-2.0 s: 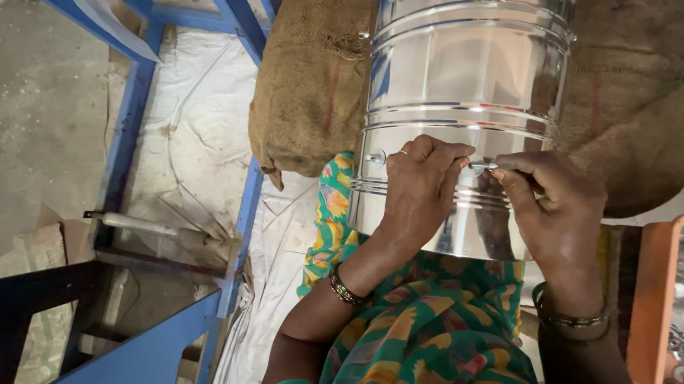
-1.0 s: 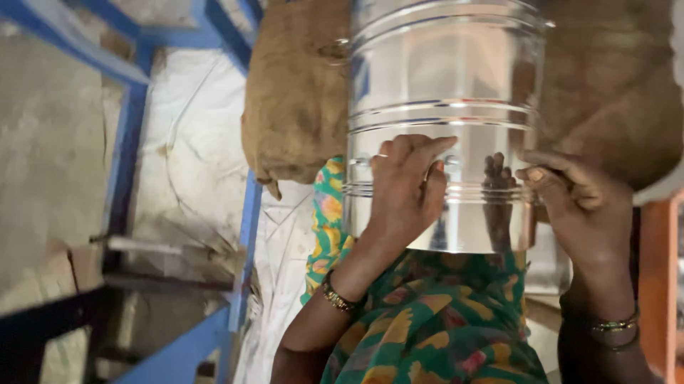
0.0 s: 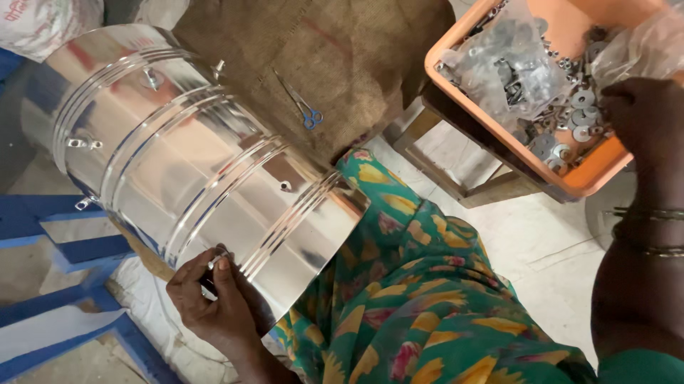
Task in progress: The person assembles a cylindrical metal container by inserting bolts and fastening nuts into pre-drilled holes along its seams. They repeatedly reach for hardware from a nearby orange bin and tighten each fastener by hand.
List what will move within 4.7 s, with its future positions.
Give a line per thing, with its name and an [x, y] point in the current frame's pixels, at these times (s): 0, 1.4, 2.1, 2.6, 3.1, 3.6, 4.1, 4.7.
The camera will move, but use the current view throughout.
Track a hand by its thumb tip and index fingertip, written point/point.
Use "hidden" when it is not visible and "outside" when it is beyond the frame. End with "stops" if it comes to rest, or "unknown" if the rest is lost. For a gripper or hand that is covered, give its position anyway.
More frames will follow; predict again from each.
shiny steel cylindrical container: [198, 171] [174, 200] [199, 199] [213, 189] [220, 190] [227, 188] stops
steel bolt: [217, 259] [211, 266] [206, 280] [211, 284] [216, 283] [226, 273] [224, 274] [232, 267]
left hand: [223, 261]/[211, 255] [222, 263]/[210, 256] [216, 278]/[198, 277] [220, 281]/[208, 280] [226, 281]/[212, 279] [238, 276]/[224, 271] [233, 276]/[218, 271] [244, 269]/[226, 264]
right hand: [606, 103]/[609, 96] [519, 88]/[508, 95] [323, 252]/[300, 239] [338, 216]/[322, 205] [345, 215]/[331, 201] [350, 212]/[336, 199] [354, 208]/[339, 197] [356, 204]/[341, 194]

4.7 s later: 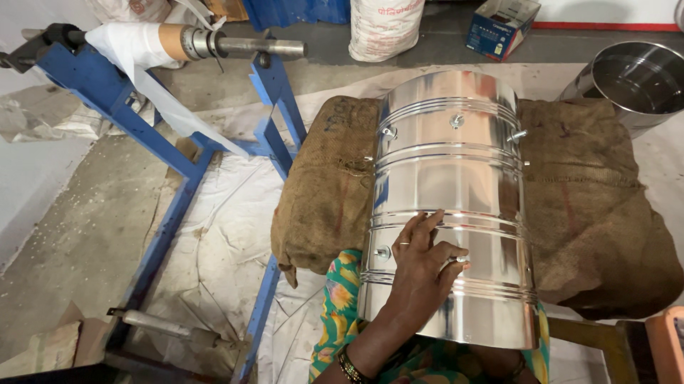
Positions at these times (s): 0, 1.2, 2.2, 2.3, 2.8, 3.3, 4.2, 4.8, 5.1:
right hand: [481, 310]/[473, 292] [490, 308]/[477, 290] [496, 304]/[478, 286] [495, 304]/[476, 286] [500, 308]/[479, 290] [504, 308]/[481, 290] [513, 303]/[495, 289] [515, 303]/[489, 285] [496, 310]/[486, 291]

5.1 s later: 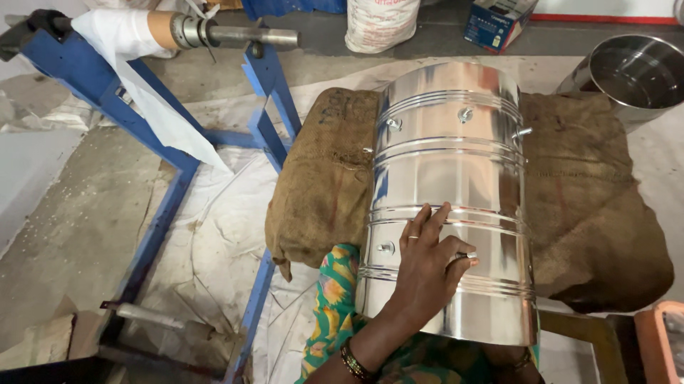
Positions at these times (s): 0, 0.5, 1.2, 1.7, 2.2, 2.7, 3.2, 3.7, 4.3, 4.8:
shiny steel cylindrical container: [449, 203] [447, 192] [449, 189] [460, 189] [470, 212] [470, 200] [497, 182] [502, 178] stops
steel bolt: [469, 255] [452, 247] [406, 229] [353, 245] [384, 254] [377, 234] hidden hidden hidden hidden
left hand: [471, 263]/[467, 252] [453, 253]/[449, 240] [417, 228]/[417, 222] [361, 244]/[364, 241] [392, 256]/[392, 251] [384, 238]/[385, 232] [463, 278]/[456, 233] [469, 293]/[456, 233] [470, 289]/[458, 238] [469, 289]/[460, 238]
right hand: [493, 305]/[483, 285] [463, 302]/[460, 288] [508, 300]/[526, 264] [544, 294]/[555, 264] [539, 313]/[556, 291] [533, 303]/[549, 278] [523, 296]/[529, 257] outside outside outside

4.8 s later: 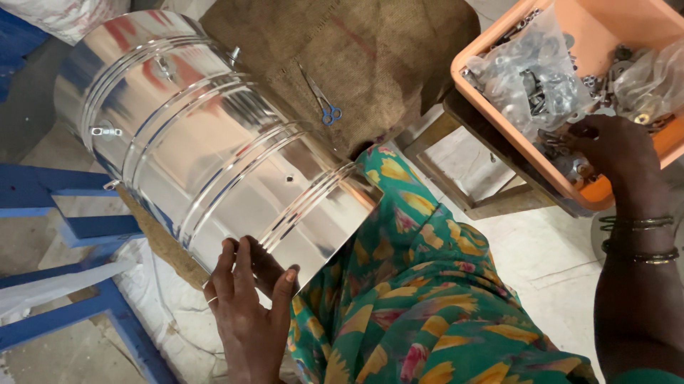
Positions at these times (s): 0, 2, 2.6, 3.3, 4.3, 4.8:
shiny steel cylindrical container: [216, 155] [194, 182] [166, 235] [167, 249] [177, 243] [175, 236]
steel bolt: hidden hidden [266, 212] [229, 241] [210, 272] [209, 276]
flat metal washer: hidden hidden [251, 238] [202, 278] [200, 280] [210, 278]
left hand: [293, 272]/[242, 243] [276, 266]/[240, 245] [219, 285]/[195, 274] [204, 278]/[186, 271] [208, 280]/[172, 271] [223, 276]/[197, 269]

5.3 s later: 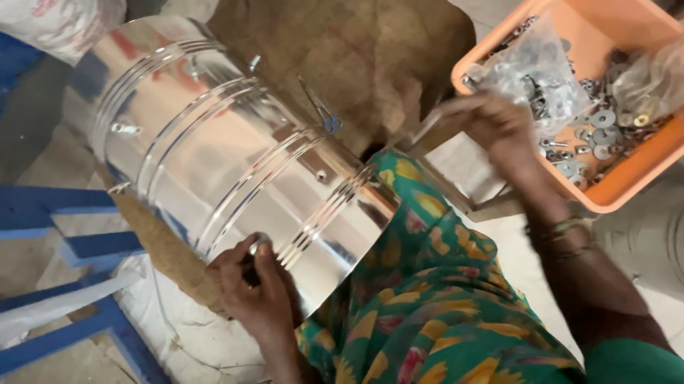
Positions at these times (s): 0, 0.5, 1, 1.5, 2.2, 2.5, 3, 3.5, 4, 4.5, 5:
shiny steel cylindrical container: [230, 165] [235, 155] [247, 160] [228, 180] [247, 167] [252, 167] [249, 169] [254, 169] [245, 173] [244, 175] [252, 171]
steel bolt: [256, 245] [246, 249] [250, 255] [249, 254] [250, 254] [255, 249] [256, 249] [272, 241] [275, 232] [277, 232] [282, 229]
left hand: [263, 245]/[252, 239] [255, 242]/[243, 247] [258, 244]/[248, 247] [260, 248]/[246, 246] [258, 251]/[246, 245] [264, 248]/[252, 246] [269, 247]/[255, 247] [284, 242]/[270, 238] [285, 234]/[275, 231] [285, 236]/[274, 231] [290, 231]/[280, 227]
right hand: [468, 120]/[451, 114] [662, 100]/[668, 89] [604, 88]/[610, 89] [549, 127]/[553, 125] [348, 239]/[343, 234] [353, 215]/[346, 211] [354, 214]/[346, 210] [355, 208]/[346, 204] [370, 218]/[354, 222] [376, 216]/[358, 220] [370, 217]/[351, 222]

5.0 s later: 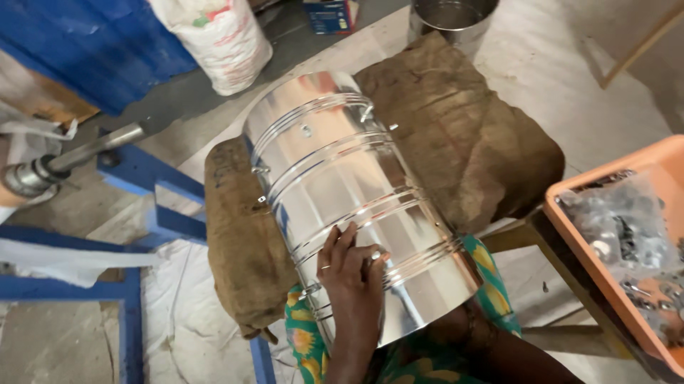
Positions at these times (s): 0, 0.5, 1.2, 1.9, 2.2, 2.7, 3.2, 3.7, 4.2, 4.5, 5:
right hand: [430, 284]/[410, 283] [424, 272]/[404, 273] [425, 261]/[403, 262] [431, 254]/[408, 254] [432, 251]/[408, 251] [431, 250]/[405, 249] [430, 248]/[402, 246] [433, 245]/[406, 245] stops

